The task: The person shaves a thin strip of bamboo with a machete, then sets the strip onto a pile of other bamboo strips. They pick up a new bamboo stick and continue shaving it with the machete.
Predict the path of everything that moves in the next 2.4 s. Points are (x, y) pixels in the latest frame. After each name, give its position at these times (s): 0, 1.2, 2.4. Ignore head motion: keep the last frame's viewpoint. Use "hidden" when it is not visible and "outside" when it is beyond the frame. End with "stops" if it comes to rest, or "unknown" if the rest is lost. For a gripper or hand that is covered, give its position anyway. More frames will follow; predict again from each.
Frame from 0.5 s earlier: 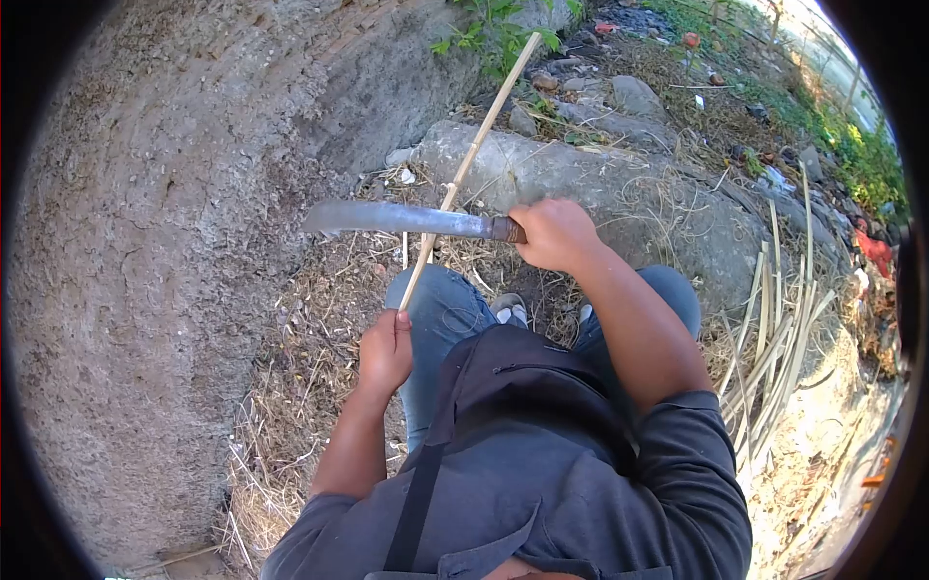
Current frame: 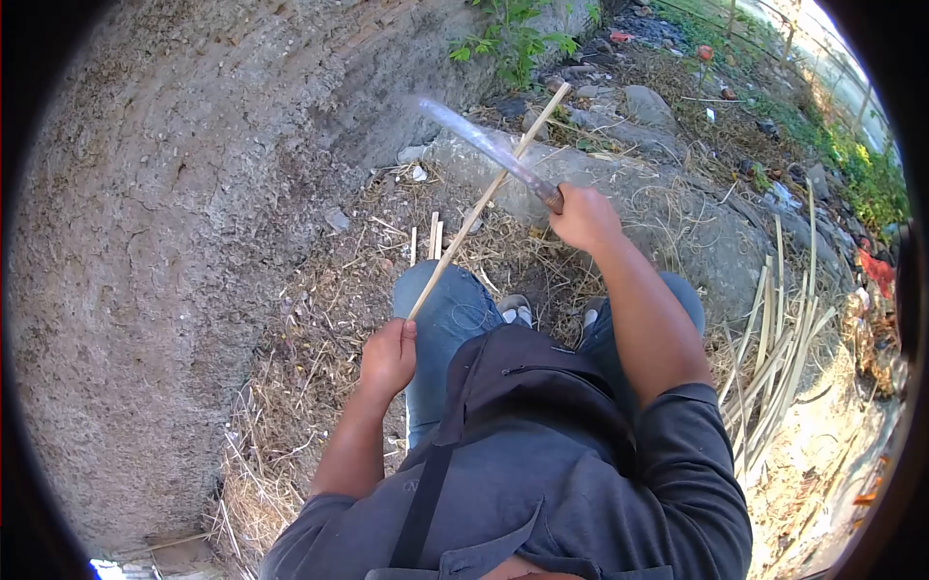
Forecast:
machete: (493, 152) (455, 187) (465, 179)
thin bamboo strip: (483, 200) (467, 173) (476, 198)

